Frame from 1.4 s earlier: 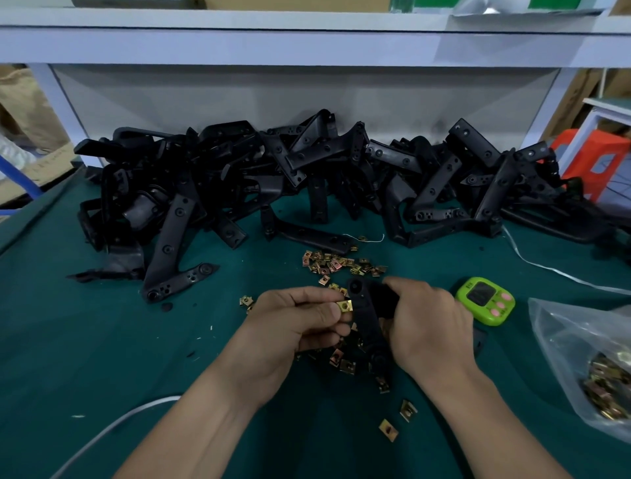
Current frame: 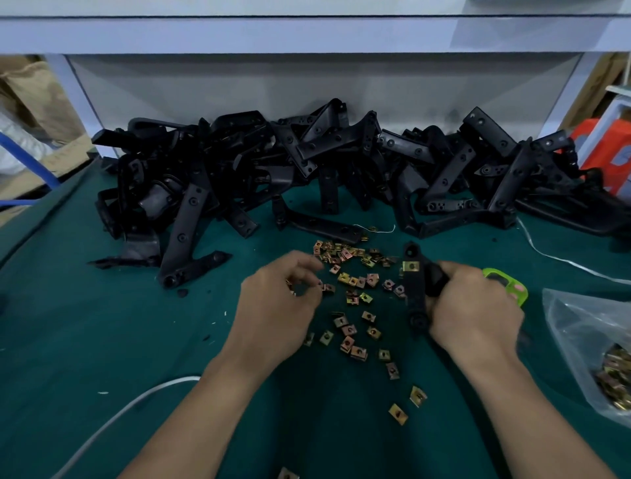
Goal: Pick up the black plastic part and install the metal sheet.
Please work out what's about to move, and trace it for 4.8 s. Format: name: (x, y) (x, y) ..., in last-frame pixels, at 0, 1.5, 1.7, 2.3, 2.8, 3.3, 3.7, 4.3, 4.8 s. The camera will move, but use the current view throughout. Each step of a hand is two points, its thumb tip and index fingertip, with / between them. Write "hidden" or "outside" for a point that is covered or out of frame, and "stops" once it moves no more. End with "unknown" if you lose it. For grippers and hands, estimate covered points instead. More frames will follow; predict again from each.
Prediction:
black plastic bracket: (430, 278) (407, 284) (410, 282) (401, 282) (398, 282) (404, 280) (403, 279) (404, 279) (397, 282)
brass metal clip: (411, 267) (388, 267) (391, 267) (380, 269) (377, 271) (383, 268) (382, 267) (383, 271) (373, 281)
brass metal clip: hidden hidden (326, 293) (361, 295) (361, 289) (354, 283) (368, 287) (377, 307) (375, 324)
left hand: (319, 285)/(328, 269) (341, 309)/(350, 316) (343, 294)/(356, 301) (358, 303)/(366, 285) (358, 290)/(369, 291) (355, 283)/(355, 268) (375, 298)/(368, 282) (384, 318)/(378, 301) (376, 339)/(377, 323)
right hand: (427, 292)/(425, 287) (407, 307)/(400, 277) (406, 303)/(401, 276) (398, 306)/(390, 274) (396, 306)/(393, 284) (400, 302)/(398, 282) (404, 305)/(395, 274) (410, 294)/(410, 286) (418, 295)/(411, 289)

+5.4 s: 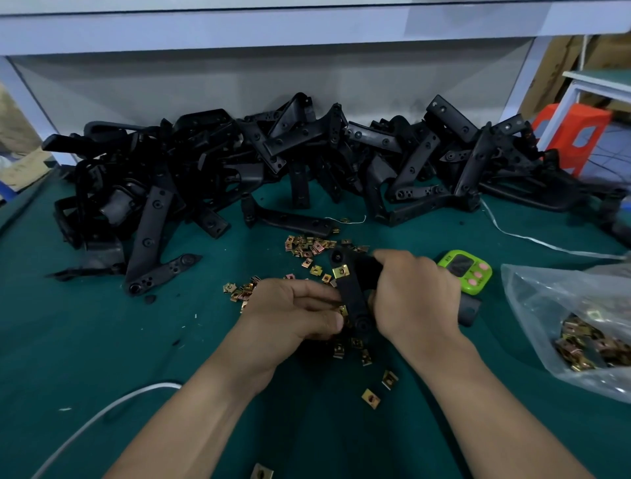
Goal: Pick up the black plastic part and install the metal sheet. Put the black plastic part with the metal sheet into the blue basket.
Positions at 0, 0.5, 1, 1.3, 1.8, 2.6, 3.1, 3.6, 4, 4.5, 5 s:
black plastic bracket: (365, 274) (361, 276) (355, 278) (365, 271) (368, 276) outside outside hidden hidden hidden hidden
black plastic bracket: (402, 213) (402, 213) (402, 213) (402, 213) (402, 213) (402, 213) (402, 213) (402, 213) (402, 213) (403, 206) (315, 261)
brass metal clip: (341, 272) (336, 280) (329, 285) (343, 262) (346, 267) hidden hidden hidden hidden hidden hidden
brass metal clip: (342, 311) (343, 315) (350, 317) (353, 298) (357, 303) (591, 211) hidden hidden hidden hidden hidden
left hand: (343, 325)/(344, 305) (342, 331)/(343, 314) (350, 328)/(352, 309) (350, 328)/(363, 280) (351, 306)/(355, 298) (576, 173)/(607, 185) outside (627, 191)/outside (418, 165)/(458, 157) (296, 195)/(324, 179) (319, 266)/(334, 238)
right hand: (389, 281)/(375, 273) (390, 282)/(371, 275) (386, 279)/(366, 278) (383, 288)/(370, 276) (389, 295)/(378, 281) outside outside outside (529, 196)/(531, 186) (451, 180)/(439, 174) (364, 250)/(366, 222)

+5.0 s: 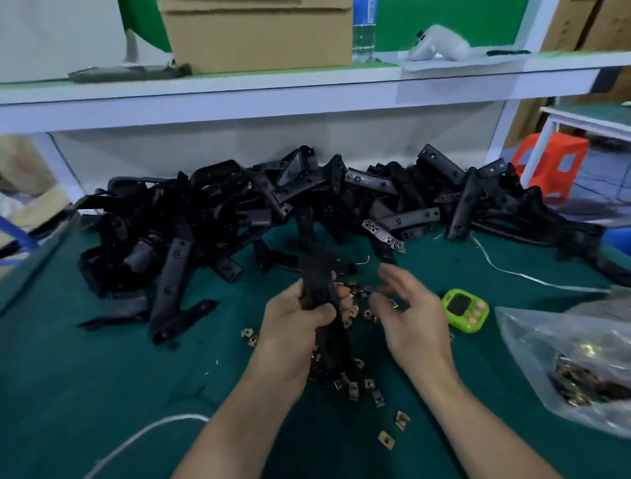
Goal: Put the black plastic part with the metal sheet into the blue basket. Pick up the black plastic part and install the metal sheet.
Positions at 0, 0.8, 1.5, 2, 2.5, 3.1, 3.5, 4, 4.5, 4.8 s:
black plastic bracket: (323, 301) (383, 366) (388, 308) (391, 310) (380, 293) (350, 297) (353, 272) (371, 267) (376, 268) (383, 265)
brass metal clip: hidden hidden hidden hidden hidden hidden (332, 325) (340, 328) stops
left hand: (332, 313)/(344, 288) (342, 316)/(348, 313) (298, 331)/(298, 301) (279, 324)/(302, 321) (274, 326)/(297, 315) (308, 336)/(326, 327) (334, 333)/(344, 305) (342, 335)/(343, 321) (345, 336)/(344, 325) (335, 328)/(338, 326)
right hand: (371, 296)/(371, 270) (342, 342)/(341, 365) (376, 317)/(401, 325) (386, 320)/(388, 315) (379, 314)/(385, 326) (351, 323)/(349, 308) (344, 313)/(349, 334) (345, 324)/(345, 333) (347, 331)/(354, 335) (346, 329)/(350, 323)

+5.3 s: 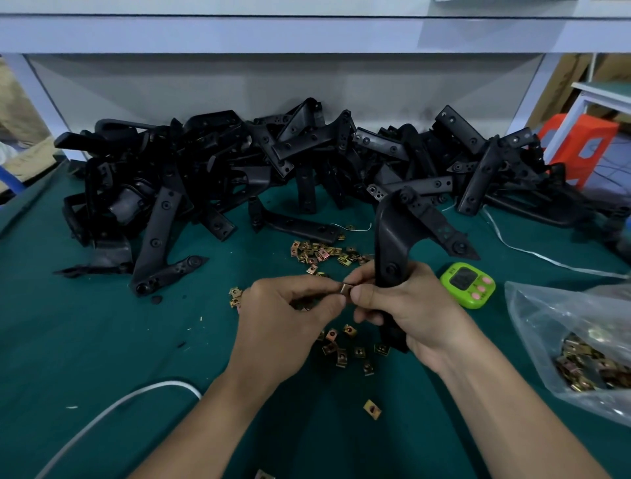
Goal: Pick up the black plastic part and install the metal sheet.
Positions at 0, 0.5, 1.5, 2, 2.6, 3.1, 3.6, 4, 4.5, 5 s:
black plastic bracket: (396, 232) (378, 239) (370, 244) (379, 248) (392, 278) (383, 272) (376, 276) (373, 278) (375, 279) (363, 282)
brass metal clip: (346, 289) (342, 292) (345, 296) (347, 298) (332, 289) (341, 291) (333, 282) stops
left hand: (341, 294)/(344, 283) (332, 294)/(344, 296) (337, 271)/(315, 335) (340, 300)/(343, 301) (322, 289)/(335, 289) (335, 292)/(344, 297) (328, 283)/(335, 288) (322, 282)/(328, 293) (326, 282)/(331, 294) (324, 283)/(327, 300)
right hand: (348, 293)/(349, 290) (339, 294)/(347, 304) (329, 315)/(332, 310) (351, 298)/(348, 294) (390, 297)/(396, 298) (440, 303)/(417, 290) (419, 298)/(402, 292) (419, 298)/(399, 292) (415, 300)/(398, 292) (404, 312)/(388, 297)

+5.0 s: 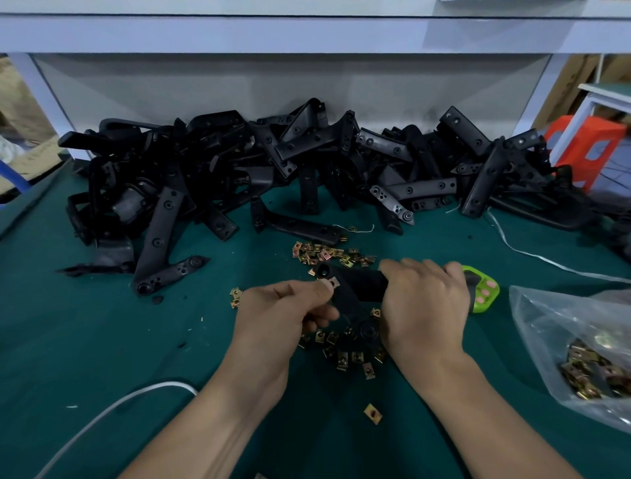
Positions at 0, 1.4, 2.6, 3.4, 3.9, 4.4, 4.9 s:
black plastic bracket: (365, 284) (382, 281) (378, 256) (382, 256) (373, 258) (380, 271) (395, 277)
brass metal clip: (332, 282) (364, 253) (389, 236) (392, 234) (383, 240) (368, 244) (363, 260)
brass metal clip: hidden (308, 295) (332, 292) (335, 290) (332, 296) (316, 280) (333, 288)
left hand: (326, 285)/(328, 302) (302, 295)/(318, 287) (343, 300)/(336, 280) (335, 294)/(333, 286) (334, 301)/(332, 287) (317, 284)/(310, 276) (324, 282)/(328, 298)
right hand: (406, 315)/(391, 300) (370, 294)/(389, 307) (339, 288)/(343, 301) (340, 282)/(343, 295) (339, 291)/(343, 301) (372, 295)/(372, 294) (393, 291)/(406, 293)

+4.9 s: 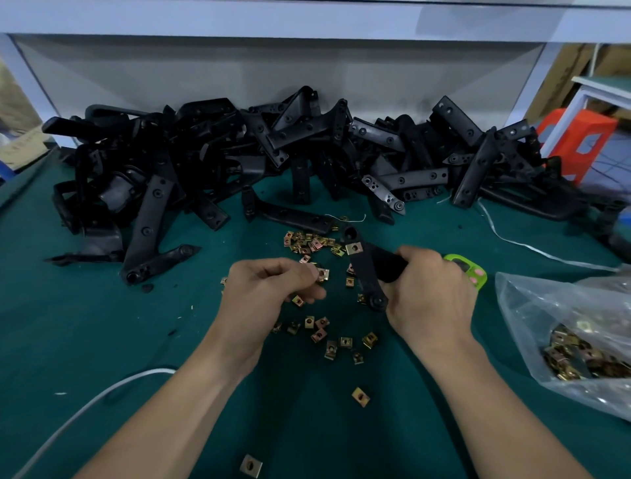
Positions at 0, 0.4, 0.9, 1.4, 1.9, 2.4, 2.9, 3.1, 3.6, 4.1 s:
black plastic bracket: (385, 265) (381, 261) (379, 262) (370, 261) (367, 264) (369, 258) (398, 256) (408, 272) (407, 297) (408, 310)
brass metal clip: (354, 248) (348, 249) (348, 248) (337, 262) (333, 265) (334, 246) (366, 237) (372, 255) (364, 289) (370, 288)
brass metal clip: (322, 275) (344, 286) (345, 284) (350, 297) (346, 291) (343, 286) (389, 289) (405, 311) (387, 340) hidden
left hand: (313, 269)/(318, 285) (337, 276)/(338, 300) (337, 276)/(343, 292) (347, 294)/(350, 303) (346, 290)/(353, 318) (303, 251)/(349, 289) (413, 293)/(391, 304) (447, 328)/(418, 330) (389, 349)/(401, 352) (378, 332)/(400, 363)
right hand: (383, 279)/(395, 280) (370, 274)/(397, 281) (367, 273)/(394, 280) (398, 298)/(396, 289) (400, 292)/(392, 282) (381, 275)/(391, 279) (407, 285)/(425, 285) (405, 293)/(431, 297) (443, 333)/(441, 334) (430, 331)/(426, 326)

